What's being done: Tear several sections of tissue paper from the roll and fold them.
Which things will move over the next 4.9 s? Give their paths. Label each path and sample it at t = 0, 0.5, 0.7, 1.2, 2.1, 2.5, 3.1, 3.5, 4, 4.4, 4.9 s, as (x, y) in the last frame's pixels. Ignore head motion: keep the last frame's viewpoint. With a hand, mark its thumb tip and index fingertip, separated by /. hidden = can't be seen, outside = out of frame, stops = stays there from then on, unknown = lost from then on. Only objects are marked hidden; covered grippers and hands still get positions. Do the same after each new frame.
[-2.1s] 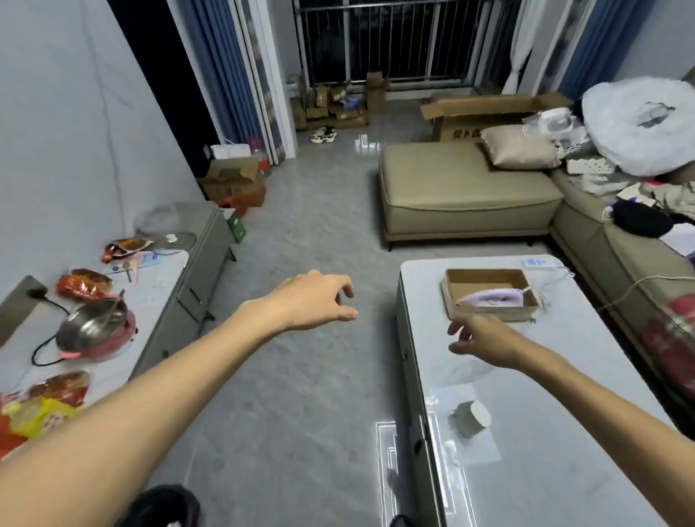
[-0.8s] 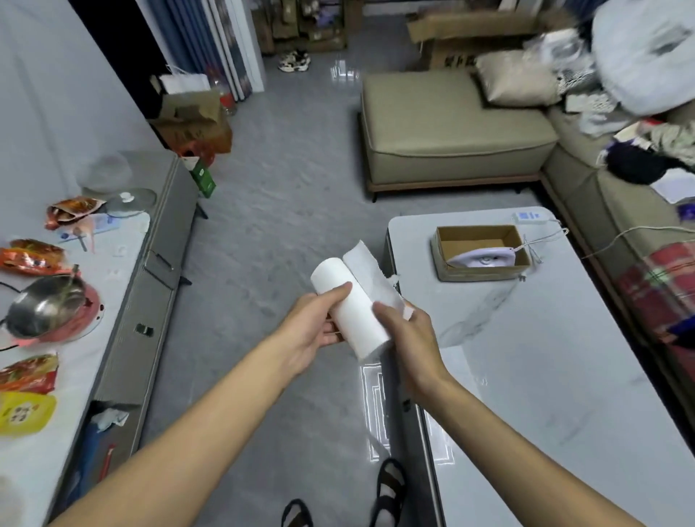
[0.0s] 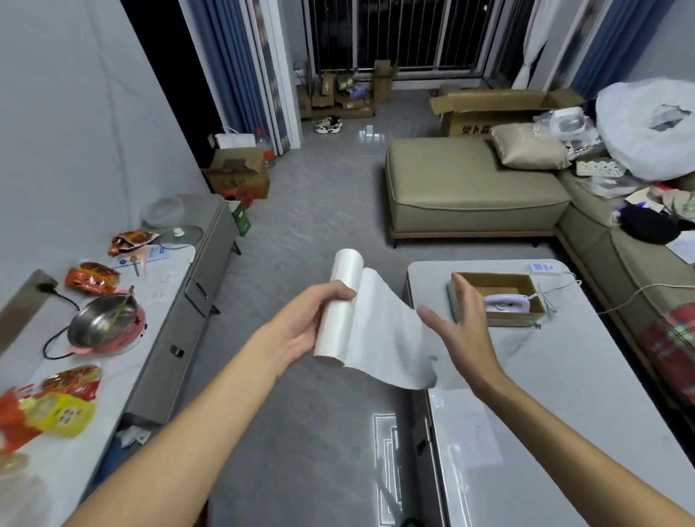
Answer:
white tissue paper roll: (339, 306) (365, 319) (365, 317) (332, 301) (336, 306) (337, 289) (324, 299) (309, 296) (310, 290) (298, 301) (291, 280)
length of white tissue paper: (389, 337) (412, 334) (426, 314) (416, 334) (401, 322) (378, 340) (388, 297) (393, 324) (365, 326) (364, 305) (370, 312)
left hand: (358, 300)/(368, 297) (371, 283)/(387, 298) (384, 288)/(391, 293) (344, 270)/(358, 283) (358, 301)/(360, 291) (355, 292)/(369, 270) (347, 281)/(354, 279) (338, 291)/(342, 265) (329, 267)/(331, 270) (329, 297)/(333, 284) (316, 279)/(311, 246)
right hand: (415, 303)/(434, 272) (401, 268)/(414, 281) (419, 262)/(420, 271) (431, 290)/(432, 286) (423, 261)/(416, 274) (395, 295)/(385, 267) (402, 249)/(388, 263) (429, 286)/(427, 279) (348, 272)/(346, 284) (397, 271)/(383, 276) (412, 310)/(402, 311)

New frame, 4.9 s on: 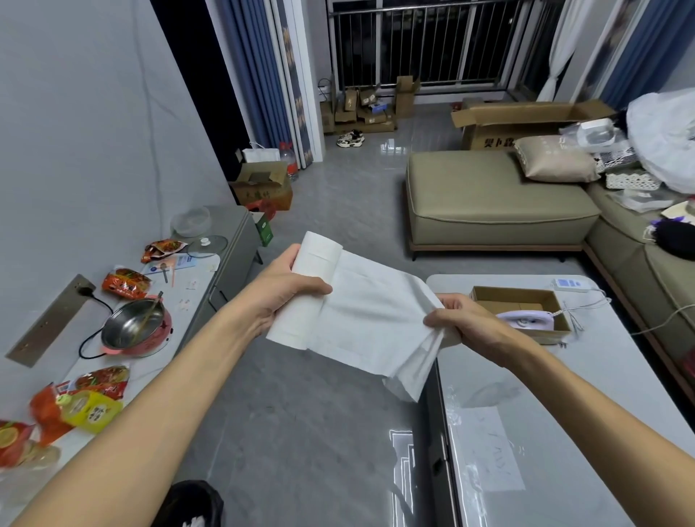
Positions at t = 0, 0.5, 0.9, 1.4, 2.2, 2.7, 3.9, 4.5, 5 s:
white tissue paper roll: (305, 290) (306, 301) (323, 292) (325, 274) (363, 324) (380, 315) (495, 420) (492, 426) (487, 434)
length of white tissue paper: (382, 324) (382, 332) (394, 360) (393, 359) (409, 326) (415, 315) (440, 360) (416, 322) (377, 363)
left hand: (330, 289)/(326, 258) (317, 281)/(331, 283) (351, 284)/(321, 273) (340, 266)/(299, 258) (392, 327)/(393, 312) (412, 307)/(412, 301) (427, 355)/(433, 344) (389, 288)/(387, 280) (344, 325)/(334, 293)
right hand: (424, 322)/(414, 323) (402, 323)/(399, 331) (385, 319)/(375, 331) (367, 318)/(393, 334) (391, 279)/(386, 284) (424, 282)/(437, 269) (503, 427)/(503, 415) (433, 353)/(427, 362) (400, 303)/(388, 311)

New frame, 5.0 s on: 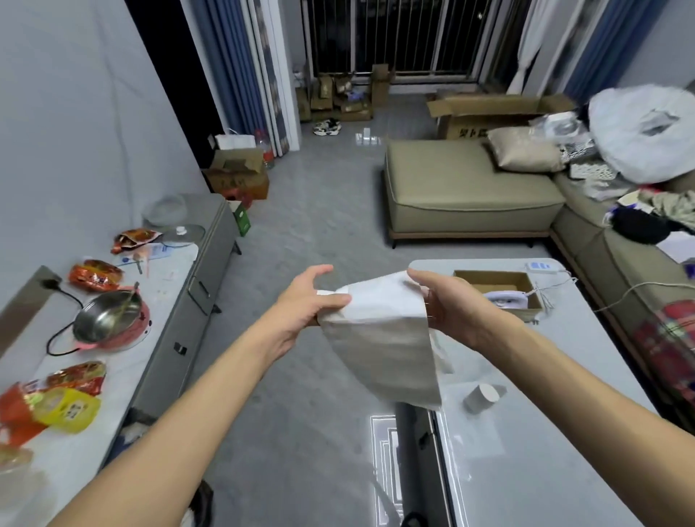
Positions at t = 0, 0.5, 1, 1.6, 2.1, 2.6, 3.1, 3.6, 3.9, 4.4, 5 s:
length of white tissue paper: (383, 335) (331, 345) (308, 320) (308, 305) (307, 278) (340, 310) (321, 309) (311, 292) (307, 286) (250, 276) (285, 319)
left hand: (350, 298)/(337, 269) (304, 294)/(305, 276) (286, 267)/(284, 259) (284, 270)/(278, 250) (274, 220)/(273, 225) (279, 265)/(286, 268) (281, 279)/(273, 257) (285, 282)/(280, 253) (277, 263)/(271, 247) (214, 220)/(225, 224) (262, 301)/(260, 294)
right hand: (404, 276)/(392, 284) (368, 280)/(368, 266) (348, 283)/(348, 258) (349, 258)/(345, 254) (356, 235)/(352, 228) (349, 247)/(340, 258) (356, 268)/(357, 252) (349, 269)/(350, 253) (344, 258)/(347, 254) (290, 264)/(285, 258) (300, 302)/(295, 305)

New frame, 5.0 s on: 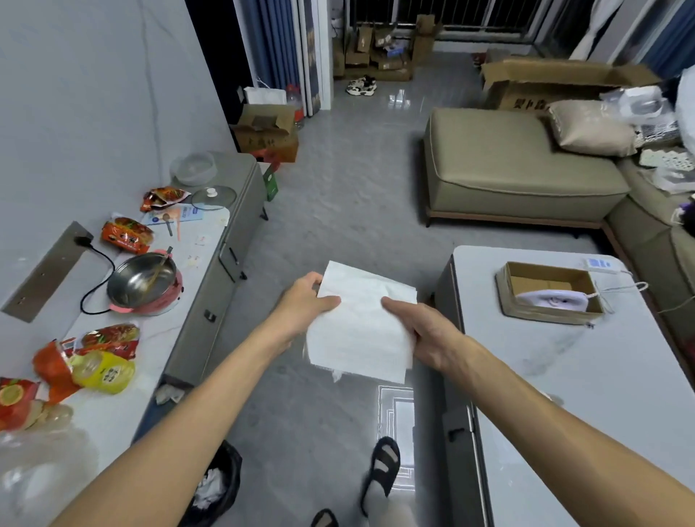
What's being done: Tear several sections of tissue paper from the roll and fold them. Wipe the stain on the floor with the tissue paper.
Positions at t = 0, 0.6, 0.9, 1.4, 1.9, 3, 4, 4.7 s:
length of white tissue paper: (362, 323) (399, 208) (384, 170) (376, 118) (398, 127) (383, 198) stops
left hand: (337, 300)/(334, 291) (343, 189)/(336, 189) (330, 156)/(325, 158) (345, 86)/(345, 89) (356, 110)/(358, 112) (367, 197)/(367, 195) stops
right hand: (381, 305)/(370, 306) (413, 191)/(406, 193) (391, 153)/(389, 159) (384, 107)/(385, 109) (401, 121)/(402, 126) (377, 195)/(380, 195) stops

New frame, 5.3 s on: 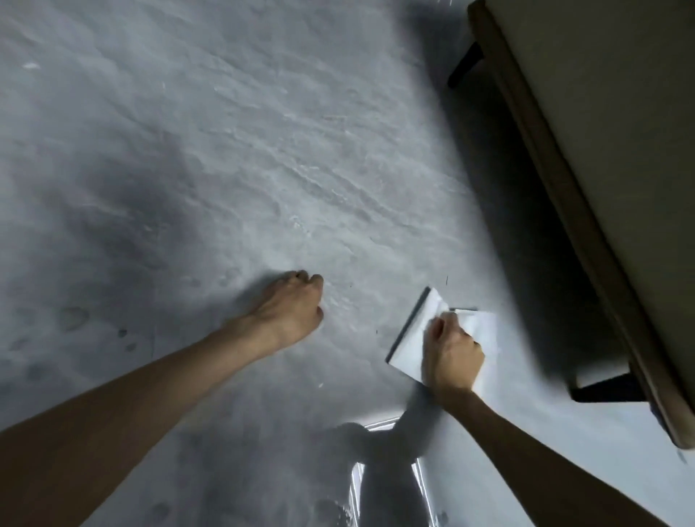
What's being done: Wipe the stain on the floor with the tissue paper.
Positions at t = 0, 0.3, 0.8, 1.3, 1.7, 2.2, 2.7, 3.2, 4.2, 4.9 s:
length of white tissue paper: (440, 342) (352, 350) (471, 295) (308, 324) (342, 274) (258, 294) (349, 270) (166, 343) (49, 272) outside
left hand: (314, 304)/(313, 295) (290, 309)/(296, 300) (300, 315)/(305, 305) (230, 304)/(231, 290) (144, 348)/(143, 336) (125, 377)/(123, 359) (141, 382)/(131, 355) (59, 399)/(49, 398) outside outside
right hand: (423, 327)/(427, 335) (330, 342)/(335, 336) (469, 267)/(471, 277) (286, 314)/(290, 305) (325, 252)/(329, 258) (241, 295)/(253, 280) (344, 258)/(349, 236) (163, 350)/(157, 342) (13, 282)/(11, 268) outside

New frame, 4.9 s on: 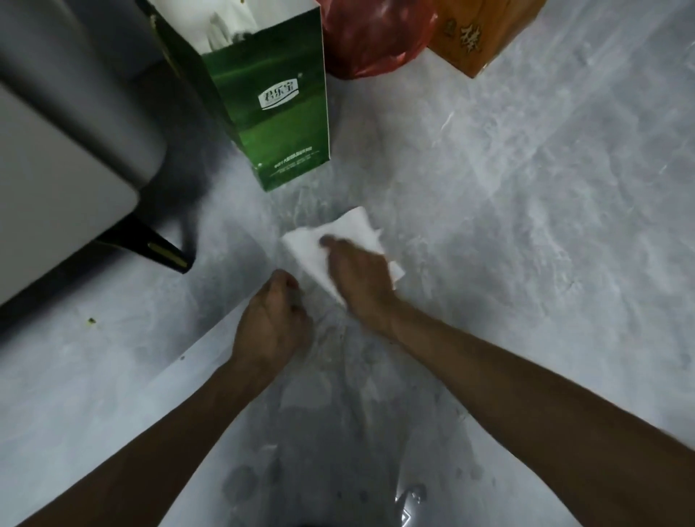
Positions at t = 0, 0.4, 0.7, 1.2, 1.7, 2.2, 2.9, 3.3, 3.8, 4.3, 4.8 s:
length of white tissue paper: (343, 253) (482, 224) (398, 372) (377, 359) (306, 326) (416, 323) (431, 271) (438, 365) (429, 396) outside outside
left hand: (295, 299)/(294, 287) (293, 317)/(294, 306) (332, 326)/(335, 315) (317, 318)/(324, 307) (253, 324)/(251, 303) (326, 344)/(316, 297) (373, 368)/(335, 279) (373, 372)/(349, 268) (379, 346)/(339, 263) (411, 409)/(421, 334) (469, 441)/(492, 393)
right hand: (338, 250)/(330, 244) (476, 216)/(476, 205) (412, 345)/(385, 341) (381, 353)/(358, 343) (296, 337)/(287, 327) (416, 316)/(406, 306) (447, 262)/(431, 242) (466, 355)/(437, 333) (430, 399)/(426, 364) outside/(586, 517) outside

